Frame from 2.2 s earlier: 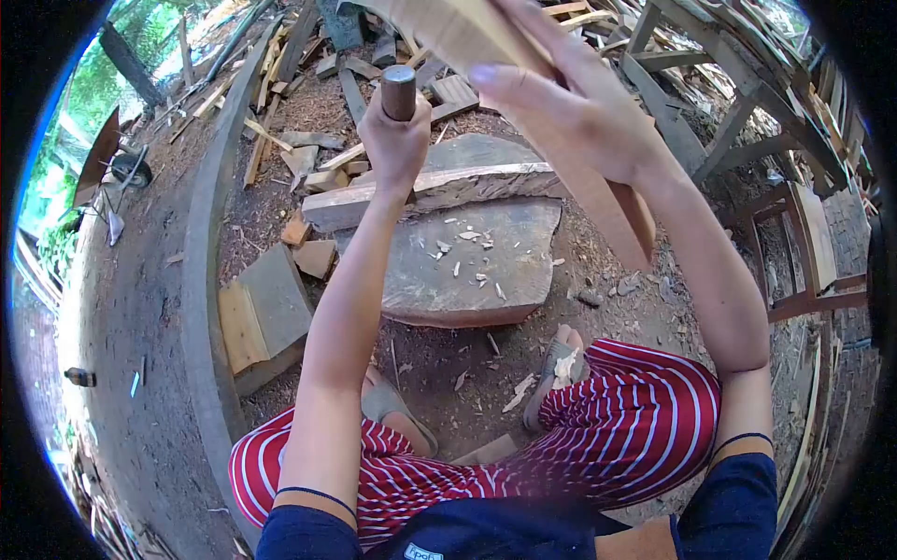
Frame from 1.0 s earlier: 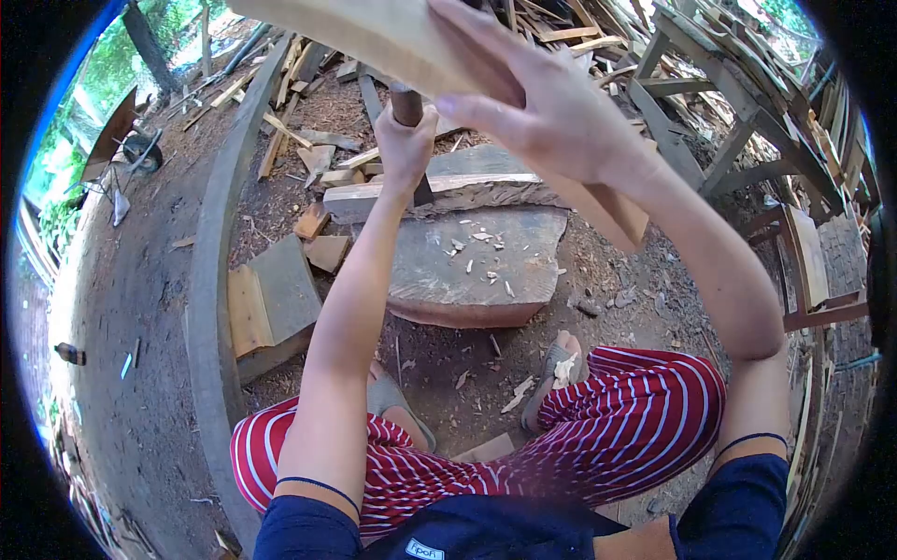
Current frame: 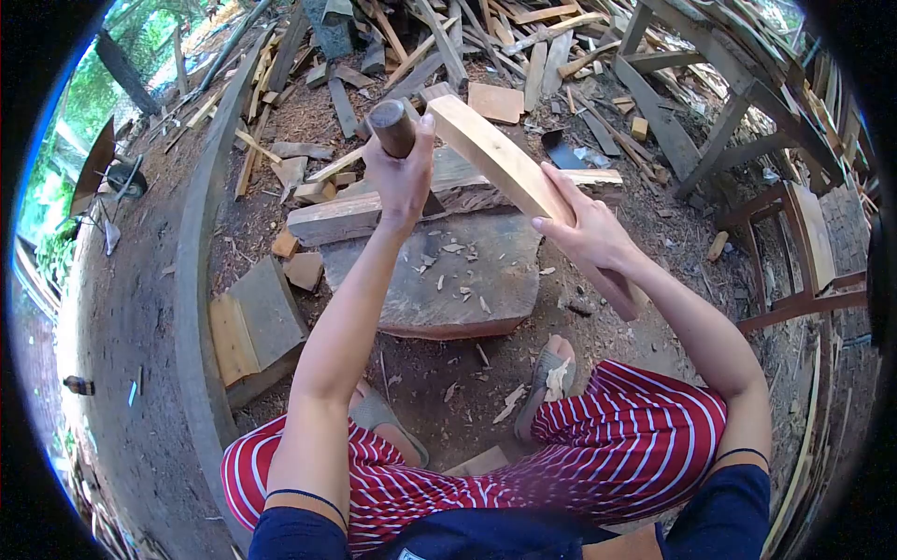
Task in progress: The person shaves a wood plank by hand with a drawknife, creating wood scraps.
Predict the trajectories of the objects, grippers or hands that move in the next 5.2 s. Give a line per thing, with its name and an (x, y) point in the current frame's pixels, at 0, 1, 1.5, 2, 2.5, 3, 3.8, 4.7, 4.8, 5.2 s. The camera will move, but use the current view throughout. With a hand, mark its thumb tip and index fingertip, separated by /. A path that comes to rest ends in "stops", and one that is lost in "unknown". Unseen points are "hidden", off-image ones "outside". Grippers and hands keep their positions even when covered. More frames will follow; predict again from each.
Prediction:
wooden-handled chisel: (399, 143) (419, 153) (420, 140) (364, 136) (408, 128) (436, 120) (441, 138) (426, 124) (438, 122) (432, 131)
smooth pale wooden block: (537, 193) (511, 144) (519, 101) (534, 127) (549, 140) (553, 130) (517, 133) (595, 90) (533, 115) (585, 104)
left hand: (426, 121)/(415, 134) (449, 138)/(443, 139) (447, 129)/(442, 129) (393, 108)/(391, 127) (434, 102)/(428, 123) (467, 102)/(459, 120) (476, 103)/(473, 96) (448, 107)/(442, 123) (459, 111)/(452, 119) (461, 110)/(457, 133)
right hand: (538, 224)/(550, 165) (515, 193)/(505, 70) (508, 168)/(515, 24) (530, 166)/(546, 69) (546, 168)/(561, 99) (549, 164)/(560, 87) (514, 166)/(509, 67) (558, 100)/outside (526, 144)/(534, 43) (555, 125)/(564, 16)

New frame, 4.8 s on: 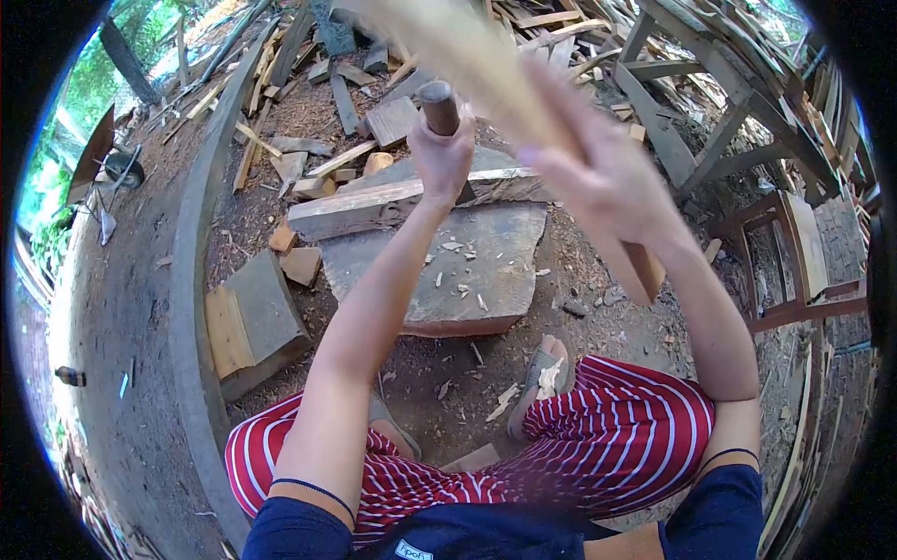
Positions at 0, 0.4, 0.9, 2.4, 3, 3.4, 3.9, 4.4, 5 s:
wooden-handled chisel: (443, 122) (438, 131) (461, 114) (494, 123) (487, 117) (334, 126) (319, 156) (362, 143) (355, 149)
smooth pale wooden block: (540, 119) (590, 111) (587, 128) (600, 101) (580, 123) (554, 158) (484, 155) (410, 129) (393, 151)
left hand: (464, 112)/(457, 120) (467, 111)/(462, 133) (489, 99)/(482, 117) (524, 127)/(510, 125) (511, 120)/(500, 115) (359, 99)/(355, 116) (349, 134)/(342, 161) (386, 131)/(377, 124) (382, 136)/(374, 135)
right hand: (534, 146)/(543, 51) (562, 130)/(574, 28) (583, 155)/(595, 94) (567, 131)/(581, 17) (576, 141)/(577, 72) (555, 171)/(559, 122) (509, 215)/(514, 124) (402, 157)/(413, 64) (384, 182)/(392, 84)

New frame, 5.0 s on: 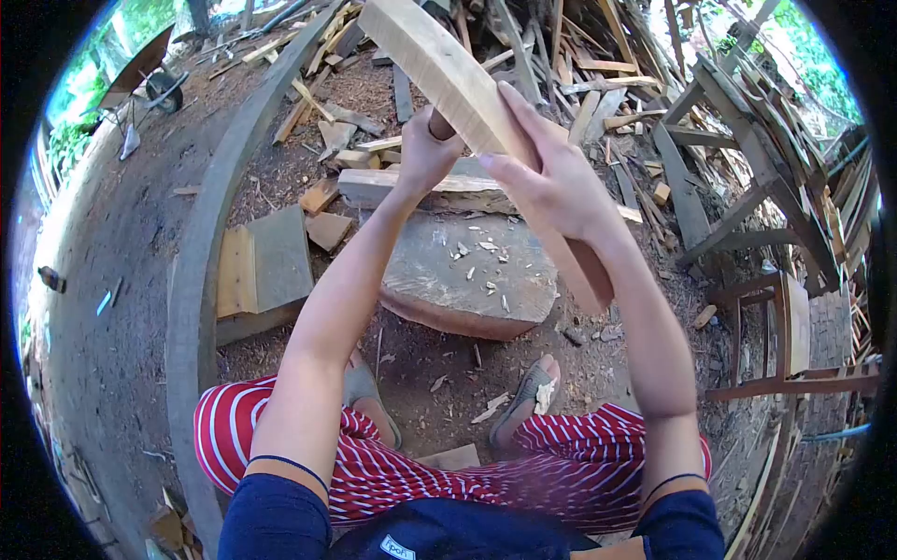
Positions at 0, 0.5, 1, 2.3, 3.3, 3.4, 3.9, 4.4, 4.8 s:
wooden-handled chisel: (440, 130) (396, 120) (394, 120) (434, 130) (406, 142) (415, 144) (437, 135) (422, 132) (428, 134)
smooth pale wooden block: (498, 140) (515, 140) (512, 161) (508, 150) (516, 156) (518, 154) (517, 159) stops
left hand: (469, 127)/(460, 124) (425, 107)/(418, 123) (420, 107)/(413, 124) (455, 125)/(445, 130) (430, 130)/(422, 139) (441, 132)/(432, 141) (462, 133)/(448, 140) (446, 127)/(438, 139) (455, 128)/(447, 137)
right hand: (487, 162)/(509, 85) (504, 166)/(538, 101) (508, 188)/(536, 140) (501, 185)/(534, 117) (507, 193)/(546, 126) (510, 192)/(548, 124) (509, 191)/(545, 129) stops

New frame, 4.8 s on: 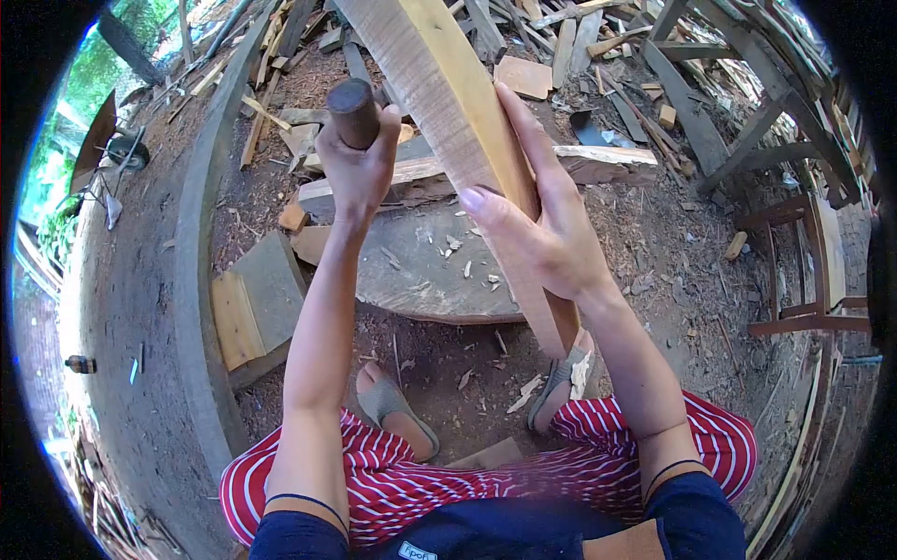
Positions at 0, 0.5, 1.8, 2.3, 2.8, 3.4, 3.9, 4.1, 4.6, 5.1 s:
wooden-handled chisel: (359, 133) (376, 121) (307, 124) (360, 103) (374, 115) (362, 119) (355, 140) (342, 142) (307, 132) (326, 123)
smooth pale wooden block: (479, 147) (538, 98) (539, 149) (531, 135) (528, 143) (553, 145) (426, 149) (435, 169) (516, 143) (371, 87)
left hand: (390, 114)/(385, 128) (402, 111)/(393, 126) (342, 90)/(334, 102) (389, 79)/(383, 93) (406, 88)/(391, 104) (390, 98)/(384, 107) (406, 116)/(392, 107) (383, 111)/(367, 97) (329, 97)/(325, 114) (352, 104)/(349, 117)
right hand: (470, 202)/(508, 93) (499, 84)/outside (524, 176)/(554, 98) (527, 178)/(556, 97) (515, 181)/(545, 89) (507, 210)/(537, 29) (385, 176)/outside (418, 219)/(426, 61) (507, 205)/(545, 81) (316, 109)/outside

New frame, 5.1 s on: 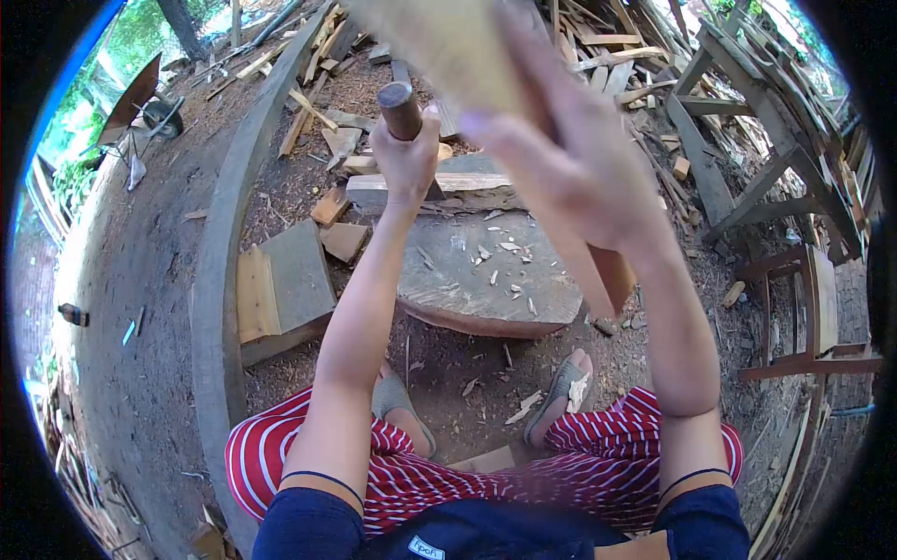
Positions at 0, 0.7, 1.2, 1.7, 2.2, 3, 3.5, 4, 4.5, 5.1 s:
wooden-handled chisel: (405, 125) (474, 142) (445, 204) (401, 190) (547, 120) (603, 134) (604, 133) (617, 138) (578, 124) (526, 131)
smooth pale wooden block: (512, 105) (624, 140) (662, 211) (623, 237) (618, 237) (635, 237) (726, 187) (749, 178) (726, 193) (675, 199)
bark-edged wood plank: (484, 192) (484, 192) (534, 194) (489, 193) (535, 190) stops
left hand: (431, 114)/(424, 124) (495, 151)/(489, 132) (480, 209)/(488, 177) (418, 202)/(419, 168) (586, 114)/(564, 120) (633, 122)/(610, 143) (629, 125)/(616, 136) (638, 140)/(632, 123) (608, 111)/(597, 120) (557, 118)/(542, 119)
right hand: (492, 107)/outside (637, 192)/(651, 106) (661, 241)/(681, 195) (630, 267)/(641, 214) (621, 272)/(632, 220) (645, 250)/(627, 226) (718, 203)/(720, 147) (740, 183)/(747, 112) (728, 201)/(714, 148) (682, 221)/(675, 181)

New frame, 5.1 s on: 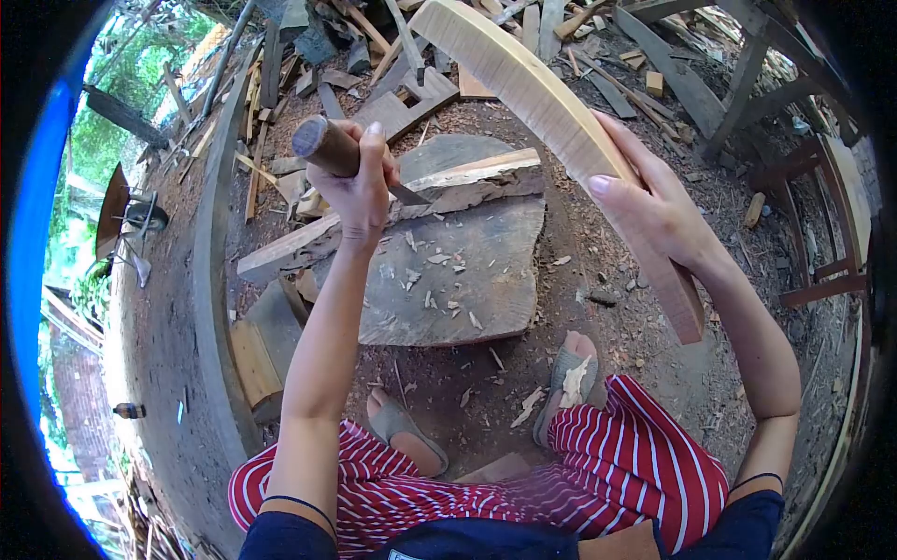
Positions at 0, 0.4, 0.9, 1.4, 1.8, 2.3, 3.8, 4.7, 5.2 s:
wooden-handled chisel: (346, 160) (322, 143) (385, 120) (410, 101) (424, 96) (353, 104) (452, 82) (453, 74) (350, 159)
smooth pale wooden block: (589, 147) (565, 150) (567, 78) (486, 77) (531, 80) (538, 176) (584, 81) (597, 123) (529, 207)
left hand: (376, 122)/(363, 133) (343, 108)/(336, 120) (416, 105)/(410, 111) (440, 88)/(431, 79) (447, 91)/(437, 94) (384, 74)/(372, 84) (478, 82)/(466, 82) (479, 75)/(462, 77) (372, 117)/(363, 132)
right hand: (597, 183)/(592, 117) (571, 185)/(572, 123) (501, 72)/outside (471, 112)/(472, 25) (521, 110)/(520, 29) (541, 201)/(552, 144) (525, 90)/(549, 0) (586, 107)/(575, 63) (533, 236)/(541, 179)

